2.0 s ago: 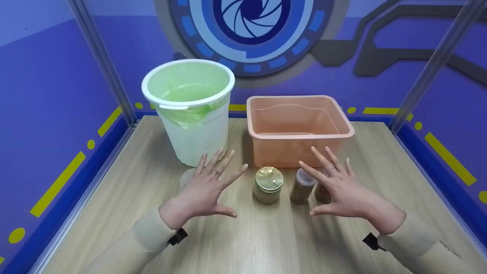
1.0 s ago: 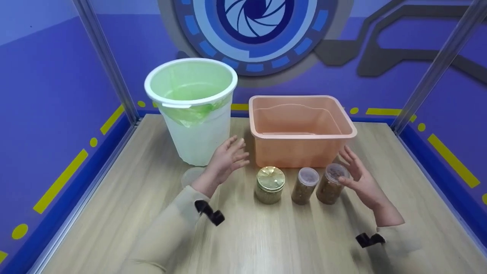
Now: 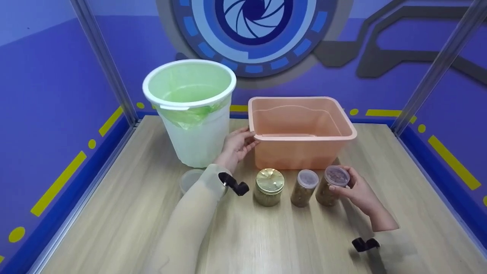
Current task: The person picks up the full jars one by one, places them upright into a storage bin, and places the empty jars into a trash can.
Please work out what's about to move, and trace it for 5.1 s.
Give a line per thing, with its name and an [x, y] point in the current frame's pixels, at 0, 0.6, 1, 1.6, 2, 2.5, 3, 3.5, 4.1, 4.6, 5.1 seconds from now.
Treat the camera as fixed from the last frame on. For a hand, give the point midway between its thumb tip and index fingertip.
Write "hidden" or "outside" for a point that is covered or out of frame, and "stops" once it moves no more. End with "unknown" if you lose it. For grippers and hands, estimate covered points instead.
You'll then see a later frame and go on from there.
wide clear-lidded jar of brown grains: [332, 185] [337, 144] [292, 109] [265, 130] stops
slim clear-lidded jar of brown grains: [304, 188] [304, 188] [304, 188] [304, 188] [304, 188] [304, 188] [304, 188] [304, 187] [311, 165] [299, 112] [287, 129]
right hand: [334, 179] [341, 139] [295, 104] [268, 133] [269, 132] [290, 111] [309, 166] [305, 184] [314, 161] [301, 107] [288, 131]

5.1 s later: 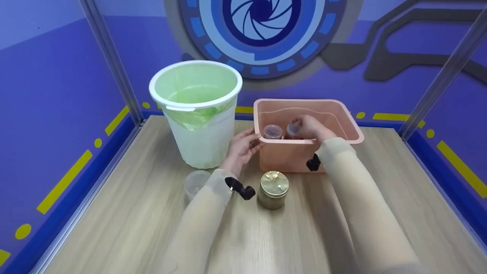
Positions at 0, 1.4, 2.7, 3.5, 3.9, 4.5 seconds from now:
gold-lidded jar: [273, 190] [273, 190] [279, 179] [315, 126] [311, 134] hidden
right hand: [294, 134] [293, 161] [284, 175] [315, 124] [316, 143] unknown

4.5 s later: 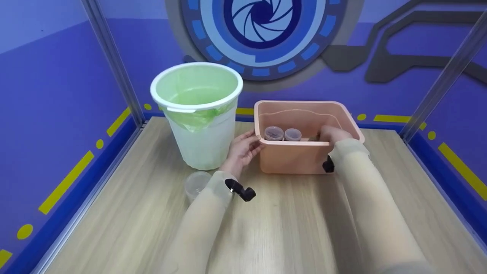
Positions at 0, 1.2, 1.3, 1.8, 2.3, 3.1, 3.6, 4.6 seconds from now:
empty clear plastic jar: [197, 186] [197, 186] [197, 186] [201, 191] [200, 190] [180, 110] [186, 80] hidden
left hand: [261, 136] [190, 174] [193, 178] [201, 188] [202, 189] [181, 114] [189, 81] [185, 79]

